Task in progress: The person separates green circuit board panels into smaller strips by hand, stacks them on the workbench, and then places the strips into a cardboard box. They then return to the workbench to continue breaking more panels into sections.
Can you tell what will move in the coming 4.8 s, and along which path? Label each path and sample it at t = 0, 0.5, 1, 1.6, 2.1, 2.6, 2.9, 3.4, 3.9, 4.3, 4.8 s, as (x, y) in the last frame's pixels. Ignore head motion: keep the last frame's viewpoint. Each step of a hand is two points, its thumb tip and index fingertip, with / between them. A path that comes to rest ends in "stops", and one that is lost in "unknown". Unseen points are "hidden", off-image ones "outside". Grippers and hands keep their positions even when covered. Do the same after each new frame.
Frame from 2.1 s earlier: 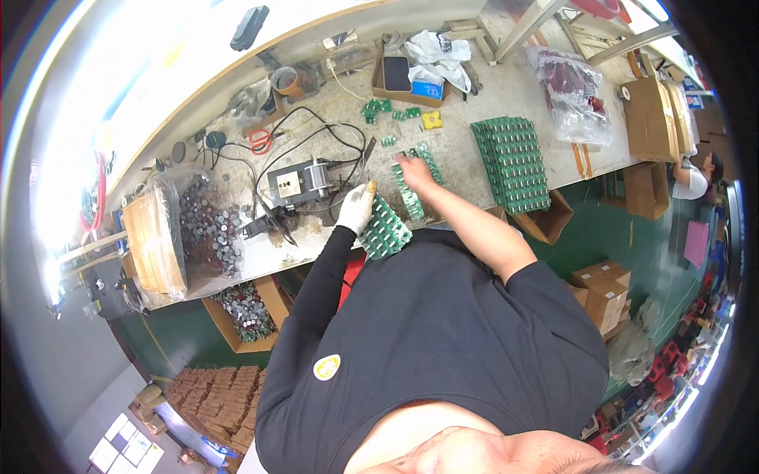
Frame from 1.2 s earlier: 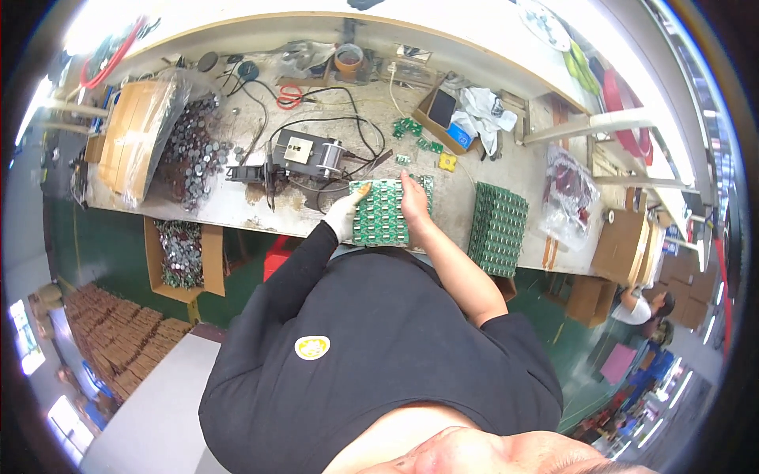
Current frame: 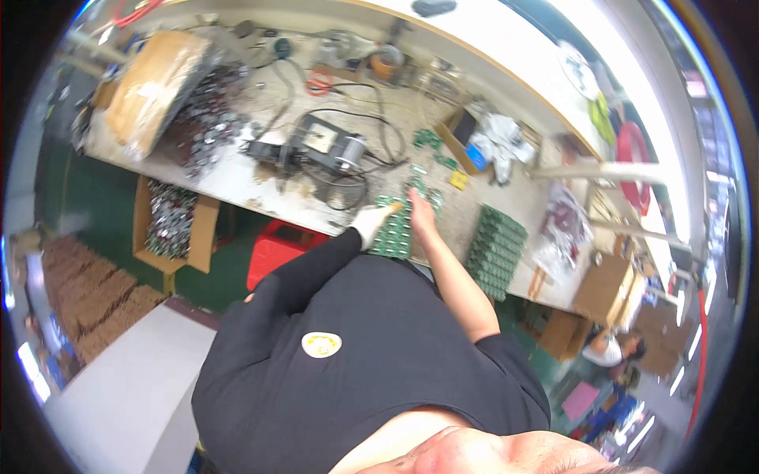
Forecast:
partial green circuit board panel: (391, 229) (411, 232) (380, 226) (394, 234) (394, 225) (417, 211) hidden hidden hidden hidden hidden
green circuit board panel: (497, 252) (497, 252) (497, 252) (497, 252) (497, 252) (497, 252) (498, 255) (498, 253) (476, 220) (436, 227) (386, 235)
green circuit board strip: hidden hidden hidden hidden (418, 225) (440, 210) (440, 210) (440, 210) hidden hidden hidden
left hand: (398, 206)/(401, 213) (413, 206)/(420, 217) (370, 195)/(385, 209) (391, 203)/(399, 214) (393, 198)/(393, 209) (415, 212)/(410, 204) (413, 213)/(407, 203) (386, 230)/(376, 229) (405, 199)/(424, 219) unknown
right hand: (414, 190)/(407, 198) (430, 193)/(420, 206) (439, 187)/(436, 199) (414, 198)/(404, 206) (436, 199)/(423, 206) (480, 249)/(502, 250) (478, 266)/(508, 264) (486, 265)/(505, 262) (472, 260)/(486, 239) (470, 215)/(474, 207) (454, 196)/(442, 206)

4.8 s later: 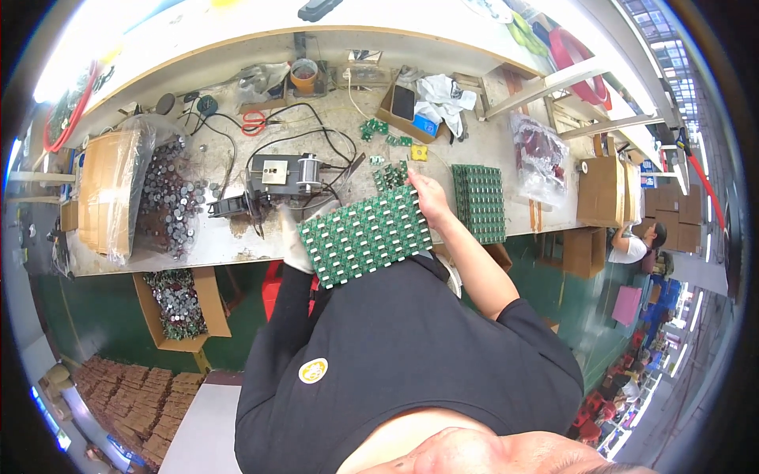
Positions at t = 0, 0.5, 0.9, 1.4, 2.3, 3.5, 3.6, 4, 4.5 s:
green circuit board panel: (365, 236) (370, 242) (367, 244) (365, 243) (355, 245) (350, 242) (354, 241) (364, 238) (355, 244)
green circuit board strip: hidden hidden hidden (400, 220) (415, 184) hidden hidden hidden hidden
left hand: (279, 206)/(339, 201) (381, 203)/(377, 198) (370, 200)/(371, 201) (370, 197)/(372, 199) (355, 204)/(355, 209) (354, 209)/(348, 209) (356, 206)/(350, 206) (351, 201)/(351, 201) (365, 223)/(353, 202)
right hand: (410, 170)/(403, 185) (395, 168)/(388, 185) (388, 174)/(380, 190) (384, 175)/(378, 189) (365, 191)/(355, 196) (357, 188)/(355, 198) (360, 187)/(357, 196) (364, 186)/(356, 196) (404, 165)/(403, 176)

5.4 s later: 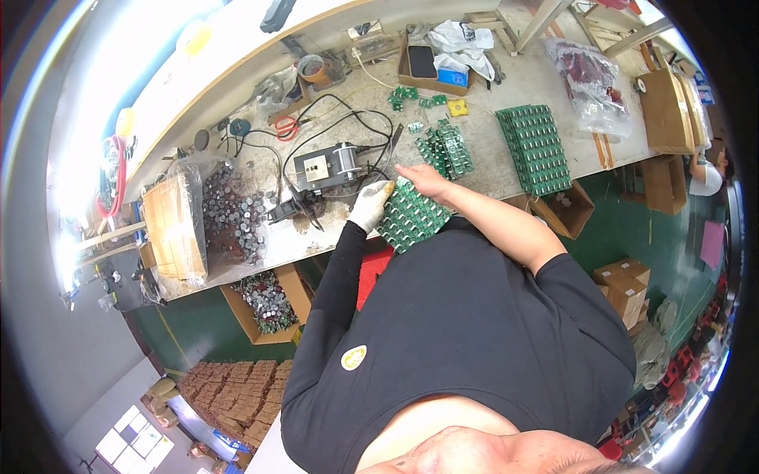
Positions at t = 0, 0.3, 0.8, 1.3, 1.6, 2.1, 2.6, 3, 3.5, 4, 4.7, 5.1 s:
green circuit board panel: (412, 216) (413, 212) (410, 215) (409, 217) (407, 215) (407, 221) (405, 211) (403, 213) (425, 204) (421, 184) (412, 189) (425, 166)
green circuit board strip: hidden hidden hidden hidden hidden hidden hidden (417, 197) (440, 154) hidden hidden hidden
green circuit board strip: hidden hidden hidden hidden hidden hidden hidden hidden hidden hidden (432, 182) (449, 147)
left hand: (392, 185)/(397, 187) (393, 181)/(399, 186) (397, 189)/(399, 188) (391, 189)/(394, 190) (388, 180)/(395, 187) (391, 181)/(392, 196) (378, 178)/(384, 190) (385, 170)/(396, 183) (396, 165)/(405, 181) (392, 164)/(407, 173) (411, 174)/(420, 179) (414, 154)/(410, 159)
right hand: (396, 168)/(398, 181) (400, 166)/(397, 184) (432, 127)/(441, 137) (392, 175)/(396, 187) (396, 171)/(396, 185) (412, 148)/(422, 156) (386, 170)/(387, 177) (404, 163)/(401, 180) (432, 135)/(442, 143) (418, 145)/(415, 154) (429, 152)/(422, 165) (443, 129)/(448, 138)

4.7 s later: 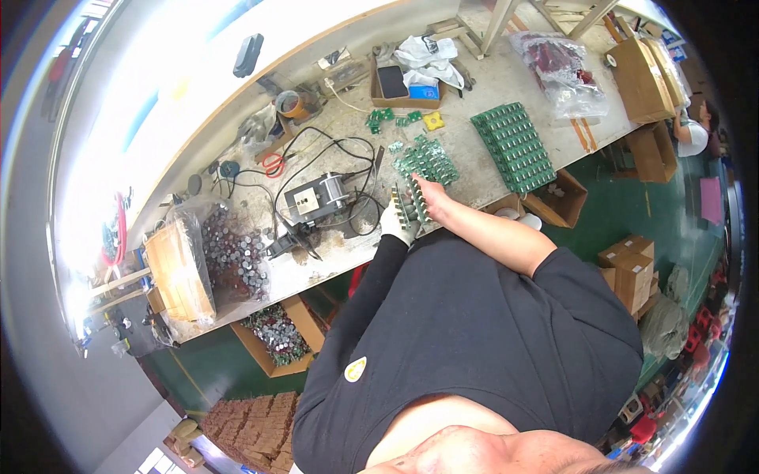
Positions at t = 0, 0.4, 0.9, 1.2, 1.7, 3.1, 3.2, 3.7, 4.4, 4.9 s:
green circuit board panel: (400, 209) (410, 183) hidden hidden hidden hidden hidden hidden hidden hidden
green circuit board panel: (514, 147) (514, 147) (514, 147) (513, 145) (410, 204) (435, 227) (433, 228) (403, 217) (407, 206) (419, 200)
green circuit board strip: (419, 199) (430, 161) hidden hidden hidden hidden hidden hidden hidden hidden
left hand: (397, 194)/(406, 197) (397, 174)/(395, 179) (410, 189)/(404, 189) (402, 209)/(402, 213) (408, 202)/(417, 184) (413, 186)/(411, 188) (414, 184)/(411, 186) (390, 173)/(387, 179) (392, 161)/(385, 169) (398, 163)/(398, 169)
right hand: (411, 170)/(407, 183) (422, 145)/(428, 153) (503, 168)/(523, 146) (514, 166)/(527, 144) (452, 230)/(451, 180) (424, 165)/(413, 178) (424, 164)/(413, 178) (436, 134)/(437, 146) (394, 154)/(388, 162) (404, 151)/(392, 156)

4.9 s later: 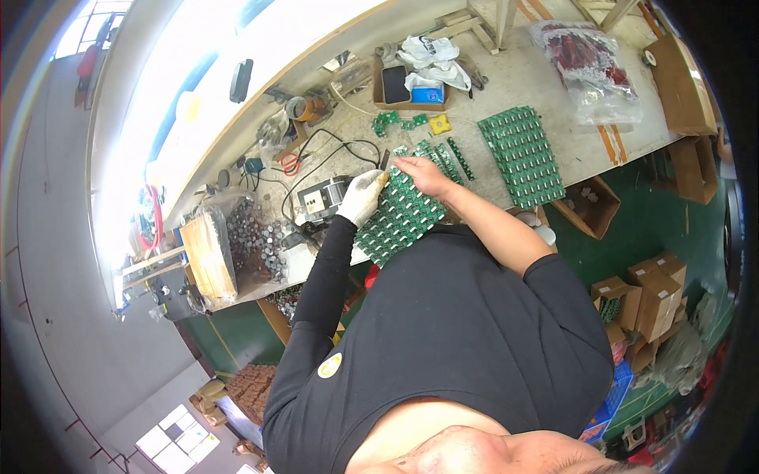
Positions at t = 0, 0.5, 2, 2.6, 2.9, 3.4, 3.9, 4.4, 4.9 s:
green circuit board panel: (398, 216) (391, 223) (383, 228) (390, 219) (393, 221) (390, 220) (389, 224) (391, 220) (390, 218)
left hand: (386, 176)/(389, 180) (388, 182)/(387, 182) (370, 196)/(372, 188) (375, 187)/(377, 191) (378, 186)/(381, 189) (378, 189)/(382, 184) (372, 190)/(375, 197) (372, 184)/(379, 187) (370, 188)/(376, 188)
right hand: (396, 161)/(388, 165) (433, 146)/(432, 153) (439, 139)/(447, 146) (380, 173)/(378, 184) (386, 169)/(379, 182) (439, 143)/(445, 154) (375, 181)/(378, 194) (385, 173)/(385, 189) (427, 143)/(436, 148)

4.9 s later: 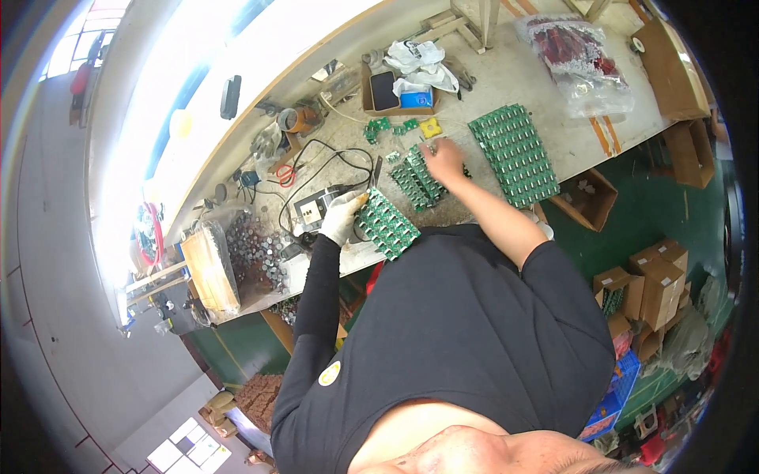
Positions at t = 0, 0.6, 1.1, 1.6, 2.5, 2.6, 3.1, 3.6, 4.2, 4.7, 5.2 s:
green circuit board panel: (385, 224) (398, 218) (393, 217) (402, 207) (412, 207) (404, 198) hidden hidden hidden hidden hidden
green circuit board panel: (515, 155) (515, 155) (515, 155) (515, 155) (515, 155) (515, 155) (515, 155) (518, 152) (393, 205) (380, 217) (395, 219)
green circuit board strip: hidden hidden hidden hidden (430, 202) (438, 189) hidden hidden hidden hidden hidden
left hand: (365, 196)/(370, 195) (368, 182)/(376, 191) (365, 177)/(369, 193) (354, 161)/(369, 171) (390, 187)/(398, 197) (389, 178)/(396, 189) (406, 182)/(405, 183) (410, 202)/(409, 201) (367, 187)/(387, 174) (311, 204)/(334, 192) (378, 188)/(375, 183)
right hand: (419, 147)/(429, 152) (378, 173)/(373, 185) (426, 146)/(433, 156) (386, 168)/(383, 176) (425, 167)/(419, 178) (436, 156)/(435, 166) (493, 173)/(514, 155) (509, 181)/(527, 158) (477, 166)/(470, 168) (437, 155)/(421, 164) (410, 163)/(406, 178)

